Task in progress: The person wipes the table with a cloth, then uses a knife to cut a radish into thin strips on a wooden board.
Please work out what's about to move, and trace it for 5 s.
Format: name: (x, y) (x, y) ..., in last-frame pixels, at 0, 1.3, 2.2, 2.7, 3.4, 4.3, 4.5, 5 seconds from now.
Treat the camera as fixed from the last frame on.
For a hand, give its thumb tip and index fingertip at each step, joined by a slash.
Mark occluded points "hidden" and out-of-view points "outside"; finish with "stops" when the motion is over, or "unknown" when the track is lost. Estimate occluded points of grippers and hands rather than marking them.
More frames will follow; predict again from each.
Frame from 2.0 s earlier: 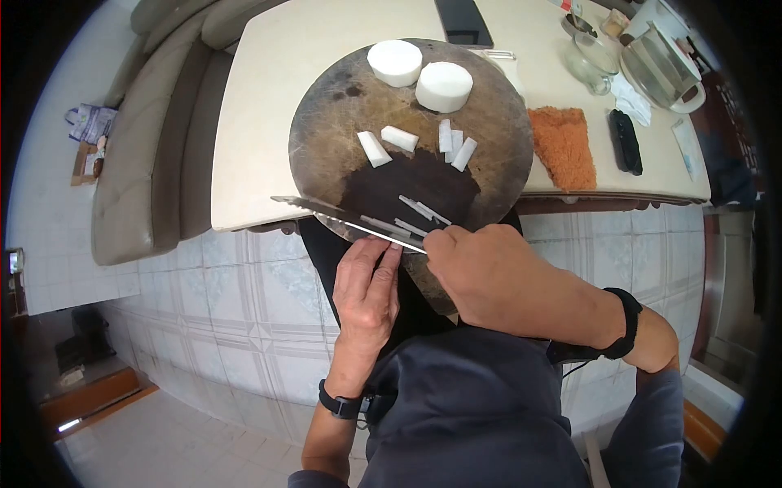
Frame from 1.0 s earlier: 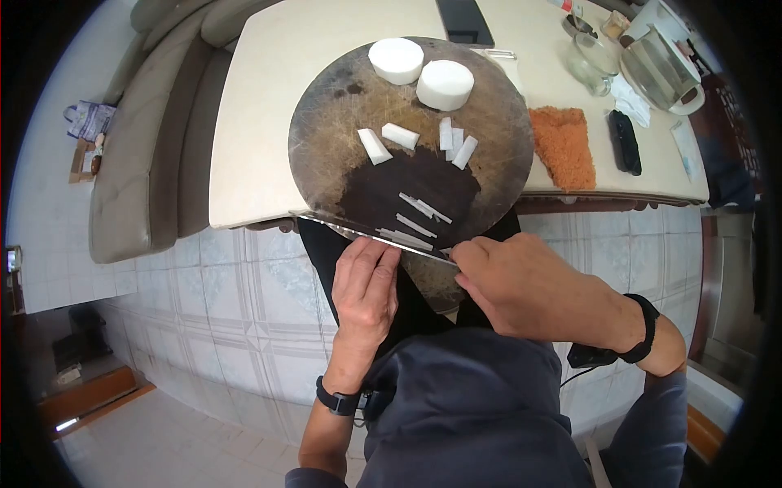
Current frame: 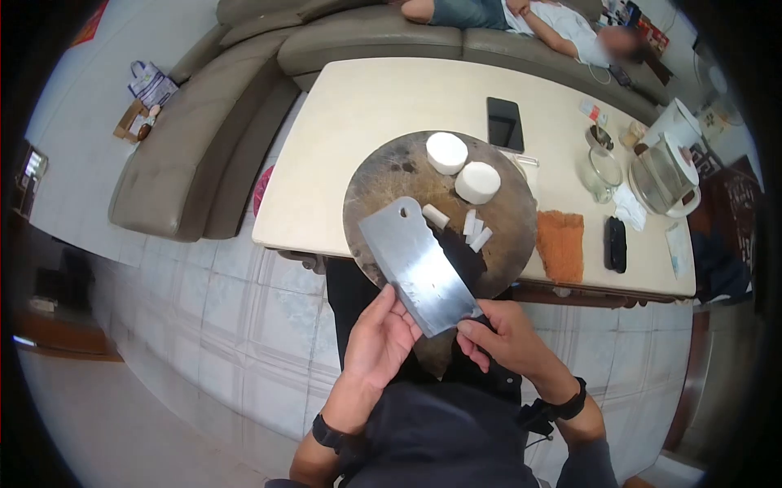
steel cleaver: (418, 266) (433, 320) (480, 301) (495, 296) (526, 287) (462, 286) (451, 285) (434, 295)
bunch of thin radish strips: hidden (399, 320) (421, 332) hidden hidden hidden hidden hidden
flat radish slice: (481, 239) (481, 239) (481, 239) (481, 239) (482, 238) (435, 288) (426, 288) hidden
left hand: (383, 284)/(411, 274) (382, 301)/(393, 298) (411, 321)/(418, 316) (425, 324)/(434, 313) (482, 243)/(481, 219) (413, 308)/(431, 283) (414, 315)/(436, 293) (411, 314)/(429, 298)
right hand: (459, 326)/(467, 341) (479, 375)/(490, 368) (513, 364)/(519, 370) (523, 362)/(524, 364) (541, 354)/(544, 360) (506, 353)/(516, 341) (503, 344)/(514, 338) (507, 356)/(502, 329)

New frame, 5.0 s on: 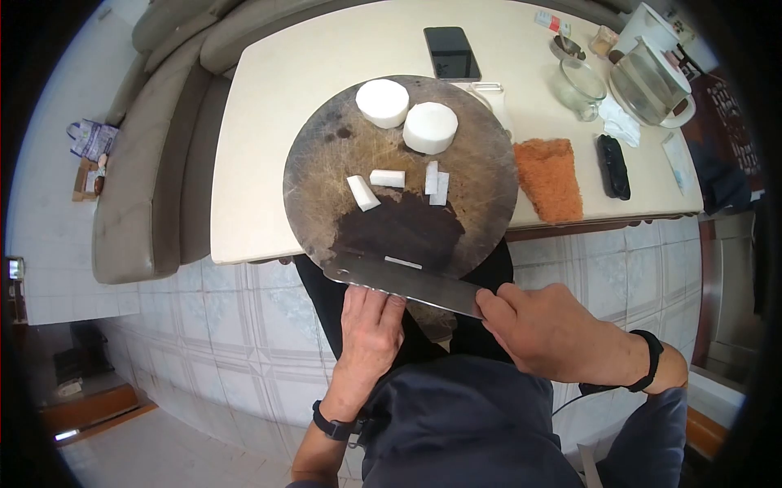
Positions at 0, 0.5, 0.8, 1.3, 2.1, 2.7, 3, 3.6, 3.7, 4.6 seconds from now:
steel cleaver: (403, 282) (375, 270) (388, 278) (380, 261) (382, 273) (364, 262) (418, 231) (492, 176) (498, 181) (507, 196)
narrow radish slice: (431, 177) (431, 177) (431, 177) (431, 177) (431, 177) (431, 177) (431, 177) (431, 177) (431, 177) (418, 200)
left hand: (388, 303)/(402, 283) (396, 305)/(403, 284) (395, 305)/(399, 285) (396, 301)/(401, 282) (394, 302)/(399, 281) (392, 302)/(400, 282) (390, 299)/(397, 281) (387, 233)/(392, 211) (403, 213)/(401, 192) (400, 217)/(414, 196)
right hand: (507, 336)/(494, 307) (479, 323)/(471, 302) (492, 332)/(488, 315) (479, 313)/(472, 298) (486, 322)/(484, 309) (458, 314)/(458, 301) (487, 297)/(497, 290) (530, 254)/(525, 273) (534, 255)/(527, 270) (537, 271)/(528, 285)

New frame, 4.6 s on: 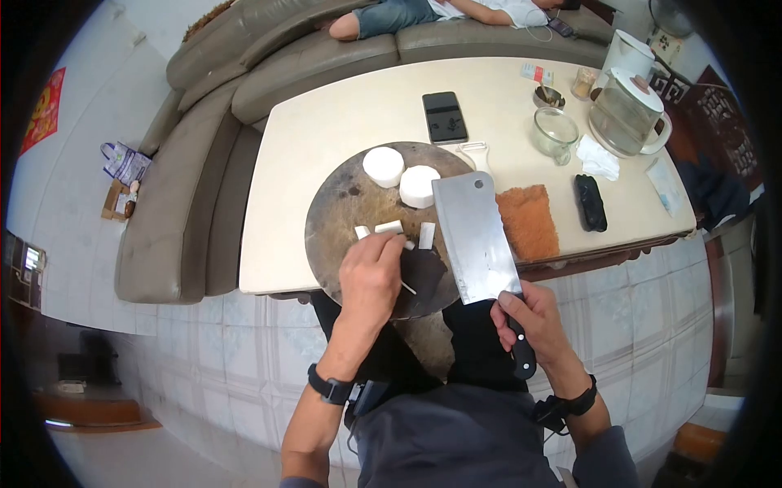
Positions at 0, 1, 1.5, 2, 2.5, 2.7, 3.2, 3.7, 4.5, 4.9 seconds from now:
steel cleaver: (474, 237) (378, 310) (358, 296) (356, 304) (367, 309) (354, 304) (371, 310) (370, 266) (474, 222) (446, 239)
left hand: (393, 257)/(401, 240) (386, 332)/(390, 315) (388, 332)/(389, 311) (389, 333)/(388, 316) (388, 334)/(387, 318) (388, 333)/(388, 314) (384, 330)/(387, 316) (394, 329)/(394, 306) (424, 242)/(427, 232) (369, 238)/(368, 228)
right hand: (502, 295)/(497, 309) (465, 349)/(455, 334) (438, 337)/(432, 322) (441, 341)/(434, 331) (454, 346)/(446, 333) (441, 340)/(434, 328) (458, 338)/(449, 329) (430, 315)/(436, 308) (499, 295)/(504, 299) (483, 308)/(492, 308)

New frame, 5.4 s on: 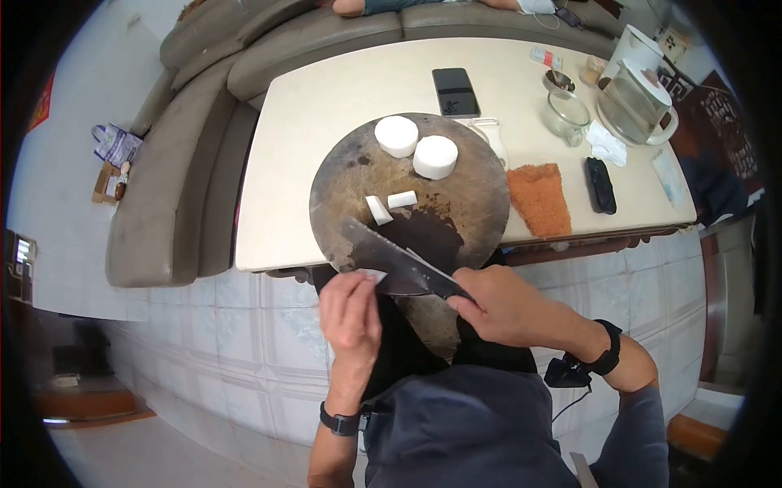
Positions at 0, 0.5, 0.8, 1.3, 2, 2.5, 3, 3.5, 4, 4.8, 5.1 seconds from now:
steel cleaver: (400, 260) (394, 261) (397, 281) (377, 263) (376, 264) (374, 275) (379, 279) (378, 264) (365, 266) (378, 251) (386, 232)
flat radish slice: (373, 277) (399, 270) (399, 273) (397, 277) (396, 276) (396, 277) (397, 277) (397, 278) hidden hidden hidden
bunch of thin radish strips: (422, 260) (412, 262) (412, 262) (412, 262) (412, 262) (412, 262) (412, 262) (412, 262) (412, 262) (412, 262) (398, 278)
left hand: (368, 287)/(369, 277) (403, 301)/(407, 283) (400, 305)/(403, 285) (398, 304)/(404, 284) (397, 308)/(404, 284) (396, 308)/(400, 286) (391, 304)/(398, 290) (394, 305)/(400, 287) (394, 309)/(398, 287) (393, 303)/(395, 285) (348, 273)/(367, 251)
right hand: (453, 304)/(464, 297) (458, 308)/(468, 299) (475, 322)/(473, 310) (453, 309)/(448, 297) (449, 310)/(446, 298) (457, 322)/(451, 311) (464, 325)/(460, 314) (450, 311)/(451, 300) (443, 312)/(440, 303) (434, 291)/(444, 288) (441, 288)/(455, 307)

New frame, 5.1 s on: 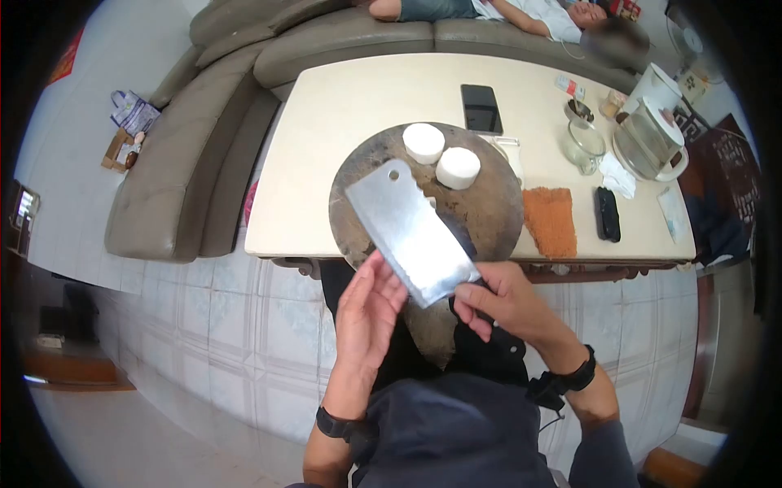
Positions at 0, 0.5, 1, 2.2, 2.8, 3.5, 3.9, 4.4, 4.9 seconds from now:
steel cleaver: (411, 232) (439, 244) (455, 274) (466, 295) (498, 270) (502, 269) (497, 269) (494, 268) (486, 270)
bunch of thin radish strips: (413, 278) (390, 300) (386, 315) hidden hidden hidden hidden hidden hidden
short white radish chunk: (422, 203) (422, 203) (422, 203) (422, 203) (422, 203) (438, 231) (403, 254) (404, 258) (416, 268)
left hand: (366, 267)/(385, 249) (371, 285)/(390, 270) (370, 300)/(382, 290) (396, 311)/(403, 303) (422, 231)/(422, 203) (434, 238)/(439, 225) (409, 262)/(399, 240) (406, 276)/(398, 244) (420, 276)/(410, 263)
right hand: (457, 291)/(467, 310) (483, 306)/(488, 318) (510, 332)/(521, 324) (510, 357)/(515, 359) (527, 333)/(534, 344) (529, 333)/(532, 344) (524, 338)/(524, 335) (524, 341)/(523, 325) (525, 330)/(530, 323)

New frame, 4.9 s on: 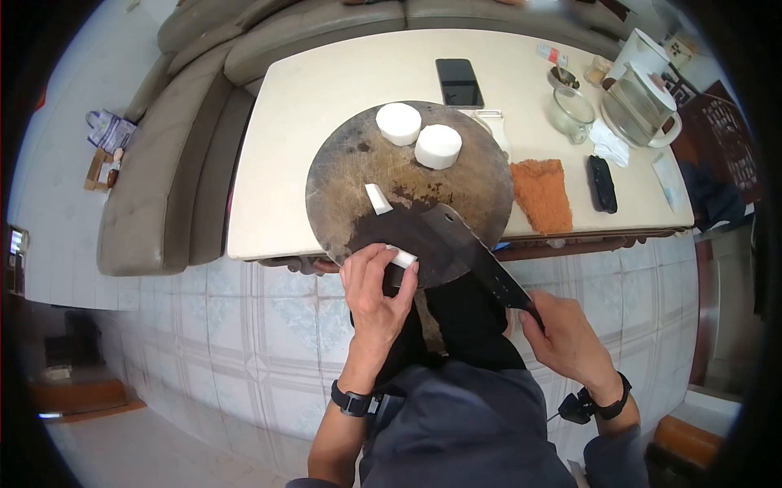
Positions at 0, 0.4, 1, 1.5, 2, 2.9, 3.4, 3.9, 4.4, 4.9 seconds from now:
steel cleaver: (477, 254) (472, 252) (453, 255) (458, 248) (401, 264) (396, 265) (372, 230) (395, 255) (397, 264) (380, 237)
short white radish chunk: (402, 257) (401, 258) (401, 258) (400, 257) (400, 262) (396, 279) (399, 270) stops
left hand: (407, 266)/(394, 253) (409, 267)/(392, 253) (408, 269)/(391, 255) (403, 277)/(399, 267) (399, 285)/(398, 275) (401, 304)/(394, 287) (405, 277)/(405, 267) (402, 277)/(400, 270) (395, 283)/(397, 274) (402, 275)/(400, 267)
right hand: (523, 316)/(528, 308) (518, 303)/(529, 302) (502, 307)/(515, 306) (510, 303)/(519, 305) (482, 322)/(479, 302) (479, 316)/(474, 283) (443, 284)/(446, 270) (480, 311)/(478, 297) (483, 322)/(478, 298) (450, 291)/(451, 279)

